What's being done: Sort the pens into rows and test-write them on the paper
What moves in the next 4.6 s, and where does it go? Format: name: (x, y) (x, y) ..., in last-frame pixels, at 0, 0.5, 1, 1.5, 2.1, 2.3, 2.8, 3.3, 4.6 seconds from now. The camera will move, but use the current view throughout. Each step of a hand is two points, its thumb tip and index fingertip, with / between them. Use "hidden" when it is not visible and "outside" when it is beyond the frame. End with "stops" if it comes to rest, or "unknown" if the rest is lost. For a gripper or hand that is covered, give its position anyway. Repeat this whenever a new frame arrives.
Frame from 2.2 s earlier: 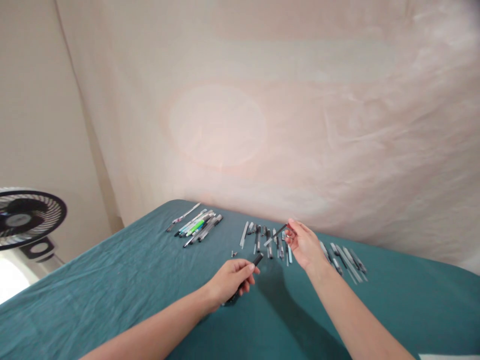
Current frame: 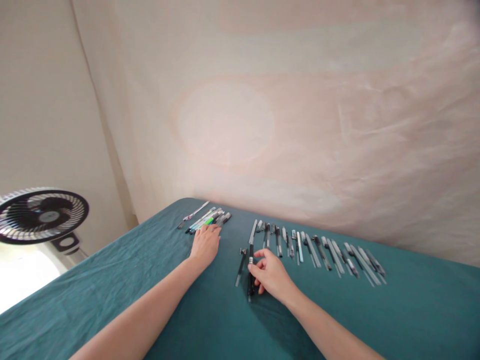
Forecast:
black retractable pen: (251, 272) (246, 275) (242, 274) stops
clear pen with black grip: (223, 222) (223, 222) (222, 223) (223, 225) (277, 244) (281, 258) (274, 297) (268, 302) (264, 304)
left hand: (220, 237)/(224, 231) (217, 236)/(221, 231) (220, 235)/(216, 235) (218, 238)/(219, 237) (260, 253)/(264, 257) (270, 266)/(272, 269) (273, 269)/(278, 276) (270, 267)/(273, 276) (269, 264)/(268, 278)
right hand: (250, 265)/(253, 257) (250, 278)/(247, 273) (245, 283)/(243, 277) (243, 282)/(241, 276) (293, 227)/(286, 225) (290, 230)/(285, 229) (270, 251)/(266, 261) (266, 257)/(268, 268) (266, 255)/(266, 269)

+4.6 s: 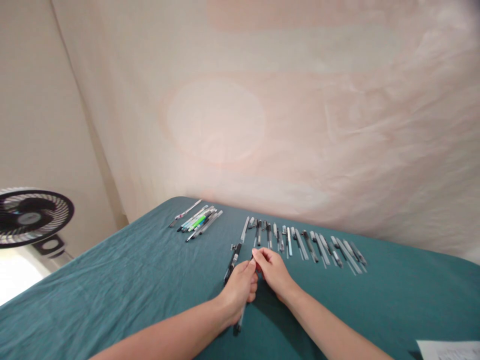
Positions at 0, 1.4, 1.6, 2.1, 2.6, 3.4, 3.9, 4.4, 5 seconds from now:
clear pen with black grip: (247, 292) (251, 293) (250, 295) (250, 293) (250, 294) (253, 295) (257, 285) stops
left hand: (258, 258)/(257, 272) (259, 270)/(262, 275) (255, 267)/(259, 269) (254, 263)/(259, 271) (255, 266)/(262, 269) (258, 267)/(260, 277) (264, 269)/(261, 278) (264, 267)/(263, 278) (262, 266)/(266, 274)
right hand: (256, 250)/(255, 263) (254, 249)/(255, 259) (253, 249)/(251, 258) (255, 252)/(250, 250) (244, 257)/(242, 236) (258, 256)/(260, 266) (267, 254)/(265, 260) (269, 252)/(268, 260) (269, 253)/(265, 255)

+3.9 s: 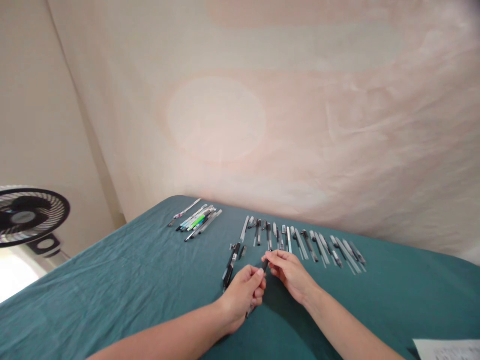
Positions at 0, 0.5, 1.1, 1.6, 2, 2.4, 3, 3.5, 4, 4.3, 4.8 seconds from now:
clear pen with black grip: (257, 286) (257, 286) (258, 286) (258, 286) (257, 288) (255, 283) (252, 285) (261, 291) (262, 293) (253, 287) (231, 246)
black ink refill: hidden hidden hidden hidden hidden hidden hidden (278, 231) (247, 268) (245, 271) (243, 278)
left hand: (265, 270)/(261, 279) (264, 268)/(264, 279) (262, 267)/(267, 275) (263, 267)/(268, 276) (259, 267)/(265, 277) (256, 267)/(264, 276) (254, 266)/(259, 278) (263, 274)/(269, 285) (262, 275)/(271, 286) (255, 265)/(262, 276) (228, 232)/(235, 237)
right hand: (267, 254)/(266, 260) (269, 253)/(268, 261) (270, 253)/(265, 255) (271, 251)/(266, 255) (263, 256)/(263, 262) (243, 262)/(246, 266) (263, 247)/(256, 254) (287, 213)/(286, 214) (248, 249)/(249, 257) (253, 263)/(256, 272) (248, 273)/(247, 280)

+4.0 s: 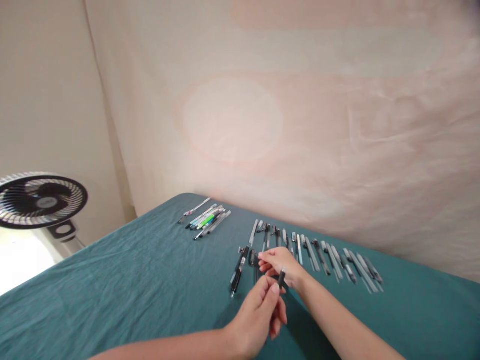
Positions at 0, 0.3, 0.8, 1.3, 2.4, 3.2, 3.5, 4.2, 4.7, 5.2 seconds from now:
clear pen with black grip: (276, 302) (268, 295) (246, 249) (262, 273) (262, 279) stops
black ink refill: (256, 272) (255, 275) (253, 282) (253, 282) (253, 282) hidden hidden hidden hidden hidden
clear pen with black grip: (208, 227) (208, 227) (208, 227) (208, 227) (213, 223) (269, 250) (278, 276) (286, 316) (275, 318) (282, 321)
left hand: (276, 283)/(284, 295) (269, 271)/(276, 284) (242, 235)/(248, 240) (265, 259)/(267, 267) (207, 227)/(210, 226) (270, 259)/(274, 258) (286, 272)/(289, 275) (286, 275)/(292, 287) (283, 277)/(285, 288) (281, 285)/(290, 289)
right hand: (259, 253)/(260, 262) (264, 268)/(267, 278) (260, 278)/(257, 286) (264, 270)/(261, 276) (263, 278)/(260, 276) (291, 245)/(284, 248) (293, 246)/(288, 254) (280, 267)/(283, 280) (278, 265)/(282, 280) (279, 256)/(276, 262)

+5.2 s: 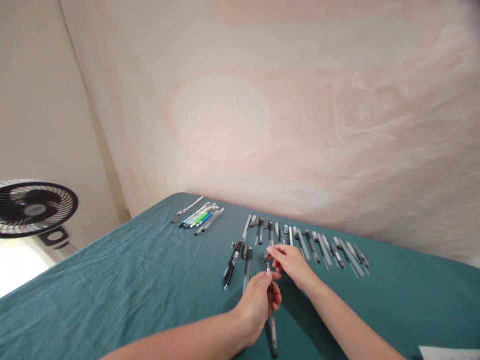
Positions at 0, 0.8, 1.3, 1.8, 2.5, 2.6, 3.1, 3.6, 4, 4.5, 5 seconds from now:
clear pen with black grip: (271, 309) (268, 303) (270, 304) (268, 299) (272, 292) (273, 292) (273, 290) (273, 290) (275, 294) stops
left hand: (271, 275)/(280, 278) (269, 267)/(278, 274) (271, 267)/(275, 273) (267, 264)/(272, 271) (276, 268)/(277, 278) (276, 267)/(279, 277) (274, 266)/(279, 275) (275, 268)/(278, 277) (276, 270)/(282, 280) (279, 274)/(287, 284) (278, 273)/(284, 283)
right hand: (269, 248)/(267, 255) (265, 267)/(262, 253) (263, 262)/(260, 253) (272, 249)/(269, 259) (275, 252)/(273, 257) (276, 252)/(271, 256) (277, 249)/(273, 255) (279, 246)/(273, 255) (280, 244)/(275, 246) (260, 263)/(260, 259) (260, 260)/(260, 259)

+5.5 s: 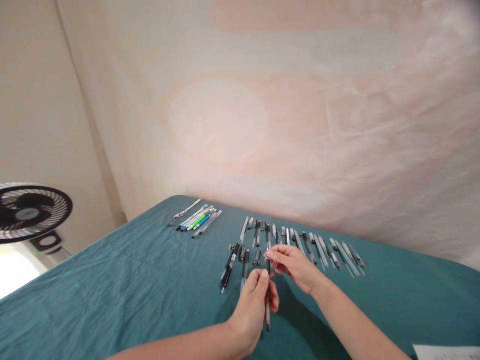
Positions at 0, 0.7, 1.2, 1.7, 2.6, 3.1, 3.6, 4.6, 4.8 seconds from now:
clear pen with black grip: (268, 293) (285, 311) (275, 303) (268, 288) (265, 276) stops
black ink refill: hidden (271, 269) (262, 270) (260, 274) (256, 281) (256, 281) (256, 281) hidden hidden
frosted white pen: (207, 224) (207, 224) (207, 224) (207, 224) (207, 224) (210, 221) (235, 219) (305, 315) (299, 322)
left hand: (267, 271)/(273, 284) (287, 293)/(292, 305) (276, 278)/(284, 291) (270, 266)/(275, 276) (203, 224)/(205, 224) (208, 228)/(206, 228) (228, 225)/(228, 230) (291, 270)/(294, 280) (287, 275)/(289, 286)
right hand: (270, 254)/(267, 260) (274, 247)/(275, 254) (271, 250)/(270, 257) (275, 256)/(274, 259) (269, 260)/(269, 264) (268, 263)/(270, 266) (281, 242)/(280, 247) (287, 263)/(282, 260) (284, 267)/(287, 276)

